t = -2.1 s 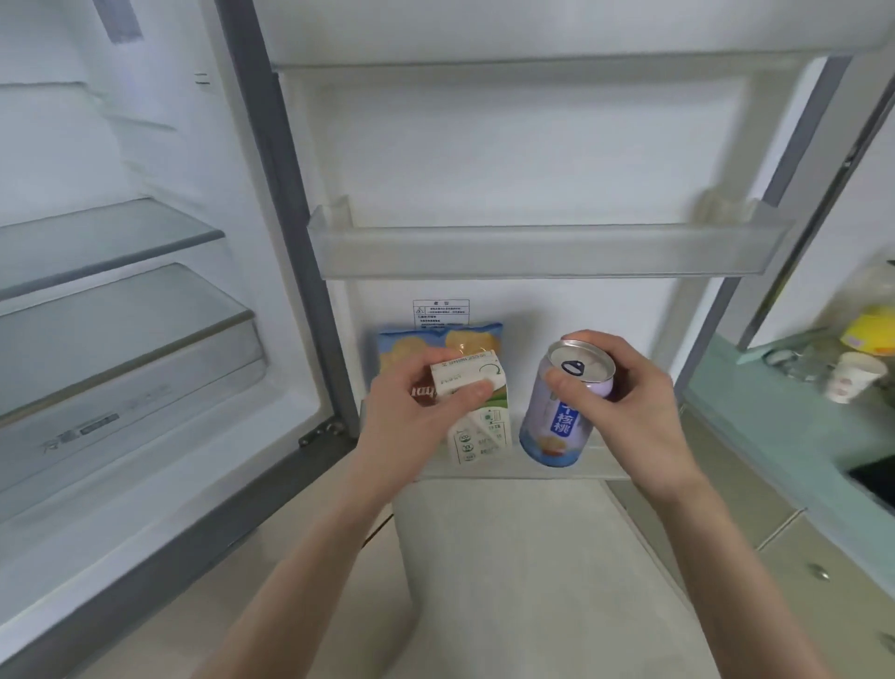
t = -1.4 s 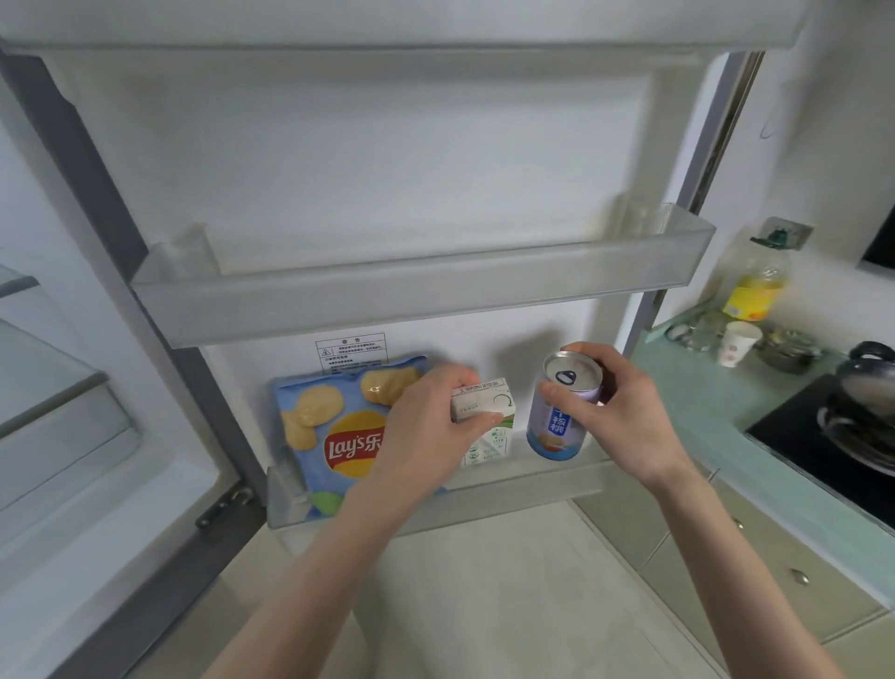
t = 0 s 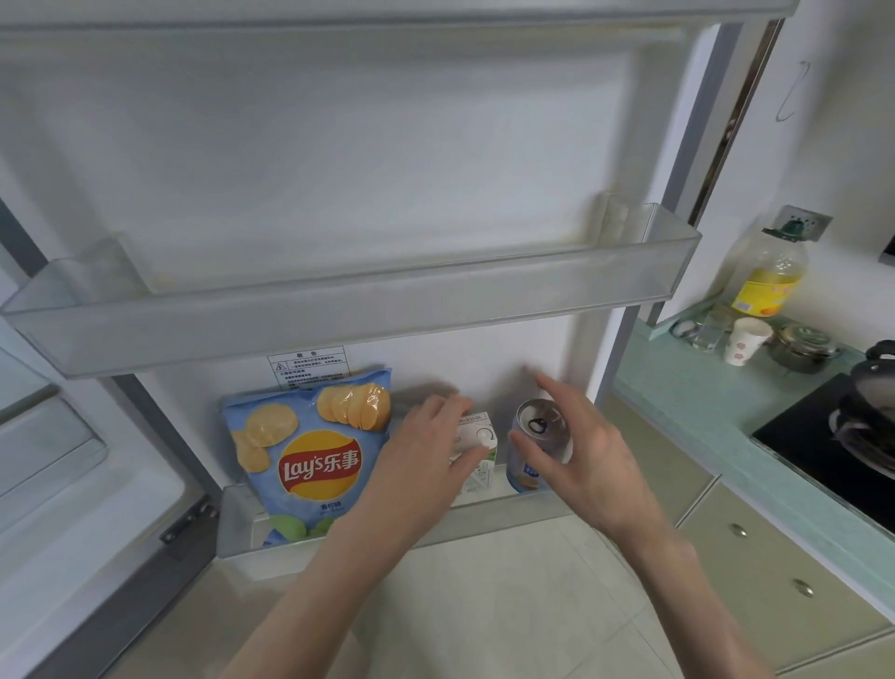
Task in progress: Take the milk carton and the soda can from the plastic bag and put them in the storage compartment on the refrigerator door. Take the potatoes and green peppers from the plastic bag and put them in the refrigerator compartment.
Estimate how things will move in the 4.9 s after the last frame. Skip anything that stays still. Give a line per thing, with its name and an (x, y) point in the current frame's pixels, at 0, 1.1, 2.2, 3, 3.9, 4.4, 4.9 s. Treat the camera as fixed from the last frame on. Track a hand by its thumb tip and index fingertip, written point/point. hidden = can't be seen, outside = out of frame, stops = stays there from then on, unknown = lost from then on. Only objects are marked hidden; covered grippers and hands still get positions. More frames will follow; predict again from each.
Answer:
white and green milk carton: (473, 452) (470, 517) hidden hidden hidden hidden hidden
blue soda can: (537, 444) (556, 508) hidden hidden hidden hidden hidden
left hand: (483, 439)/(473, 400) outside unknown
right hand: (518, 436)/(536, 376) outside unknown

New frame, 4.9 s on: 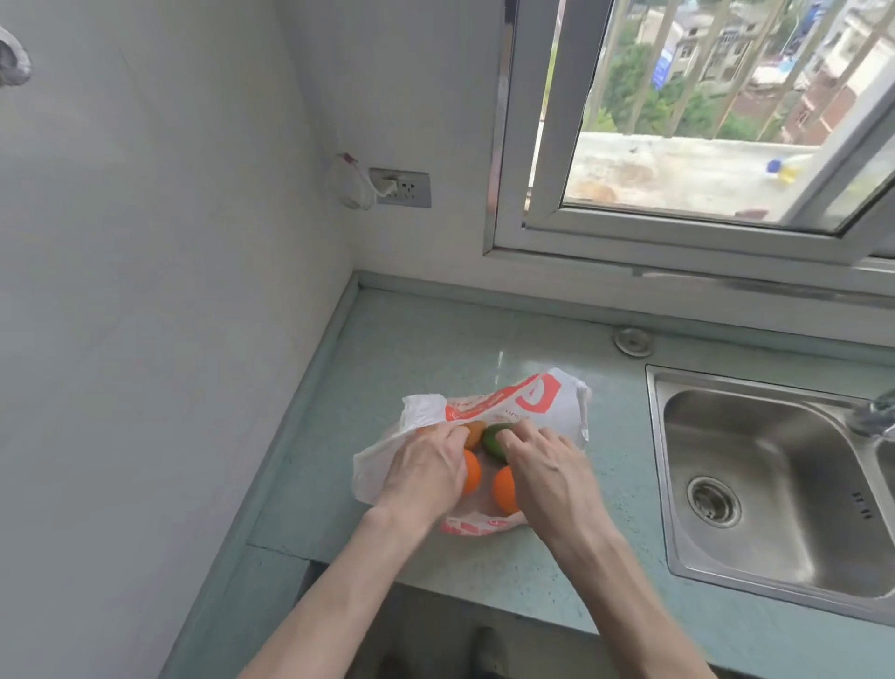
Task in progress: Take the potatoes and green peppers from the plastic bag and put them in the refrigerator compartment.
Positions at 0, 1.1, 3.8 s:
left hand: (457, 452)/(466, 435) (452, 399)/(449, 354) (465, 435)/(468, 395)
right hand: (509, 459)/(501, 450) (497, 470)/(505, 445) (508, 444)/(508, 420)

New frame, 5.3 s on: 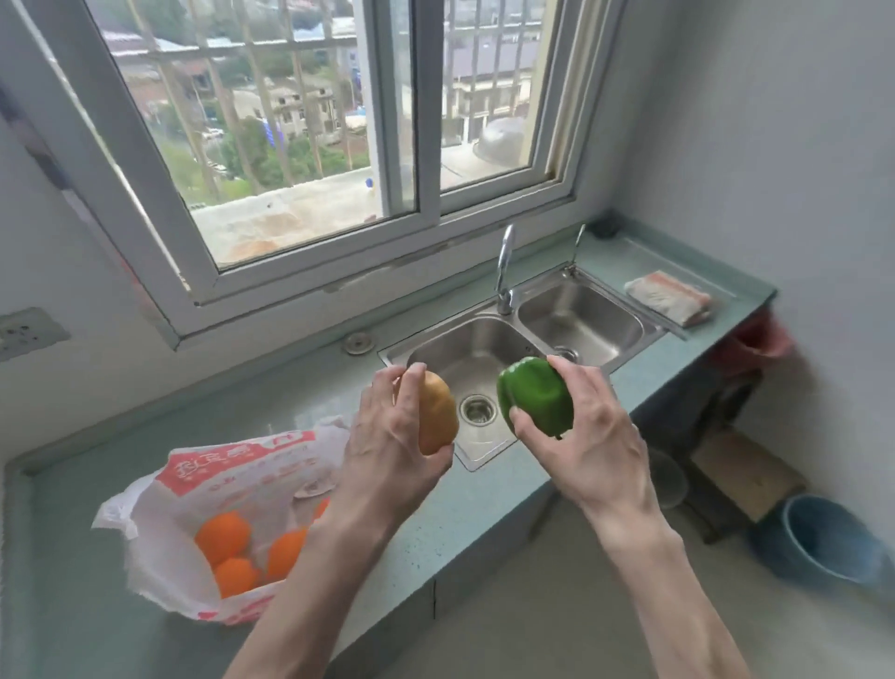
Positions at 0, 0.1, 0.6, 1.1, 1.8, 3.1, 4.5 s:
yellow potato: (432, 412) (484, 403) (870, 461) outside outside hidden hidden
green bell pepper: (536, 396) (595, 400) outside outside outside hidden hidden
left hand: (451, 447)/(424, 366) (500, 443)/(481, 358) outside outside outside unknown
right hand: (516, 409)/(551, 357) (577, 408)/(615, 359) outside outside unknown

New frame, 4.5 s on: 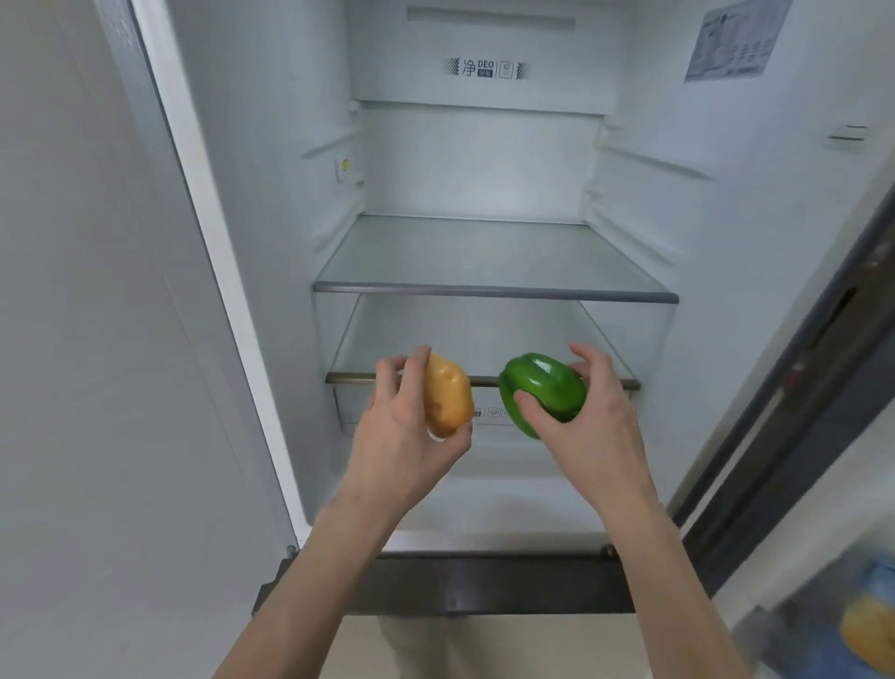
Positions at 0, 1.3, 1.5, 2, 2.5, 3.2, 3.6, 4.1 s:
yellow potato: (445, 395) (447, 332) (448, 332) (443, 334) (443, 334) (443, 334) hidden hidden
green bell pepper: (541, 392) (508, 329) (506, 330) (507, 333) (507, 333) hidden hidden hidden
left hand: (471, 423)/(429, 349) (463, 341)/(432, 309) (465, 343)/(432, 309) (454, 372)/(418, 332) (399, 497)/(362, 453) outside unknown
right hand: (519, 397)/(568, 347) (486, 328)/(521, 319) (488, 333)/(531, 316) (502, 371)/(551, 332) (461, 481)/(484, 426) outside unknown

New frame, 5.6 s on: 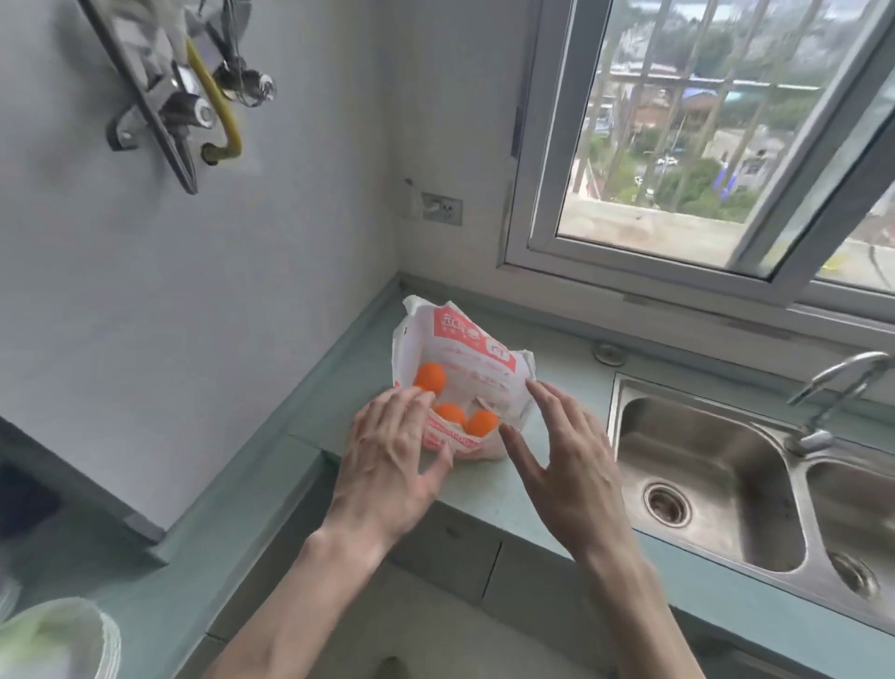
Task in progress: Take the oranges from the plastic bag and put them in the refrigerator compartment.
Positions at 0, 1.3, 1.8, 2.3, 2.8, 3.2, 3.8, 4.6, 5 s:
orange: (449, 416) (449, 416) (454, 411) (458, 407) (455, 384) (463, 379) (643, 486) hidden hidden
orange: (481, 423) (481, 423) (477, 426) (481, 408) (488, 383) (523, 390) (747, 587) hidden hidden
left hand: (448, 438)/(426, 396) (449, 417)/(453, 392) unknown
right hand: (506, 425)/(531, 381) (479, 407)/(480, 382) (479, 420)/(477, 408) (478, 411)/(480, 394) (476, 396)/(499, 361) (500, 402)/(537, 367) (694, 569)/(797, 570) unknown

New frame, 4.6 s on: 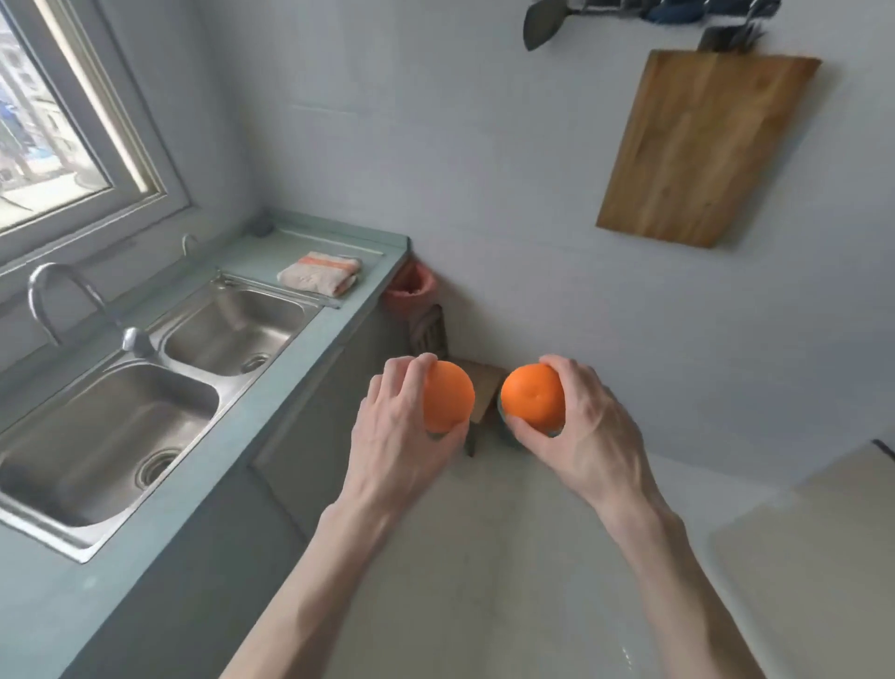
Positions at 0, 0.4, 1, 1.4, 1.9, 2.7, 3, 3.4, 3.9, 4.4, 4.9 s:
orange: (442, 396) (600, 380) (730, 311) (831, 313) outside outside outside outside outside outside outside
orange: (533, 398) (698, 402) (818, 349) outside outside outside outside outside outside outside outside
left hand: (465, 422)/(437, 359) (618, 408)/(604, 348) (742, 337)/(740, 281) (842, 337)/(846, 285) outside outside outside outside outside outside outside
right hand: (509, 421)/(543, 365) (672, 411)/(725, 374) (789, 344)/(858, 324) (891, 345)/outside outside outside outside outside outside outside outside

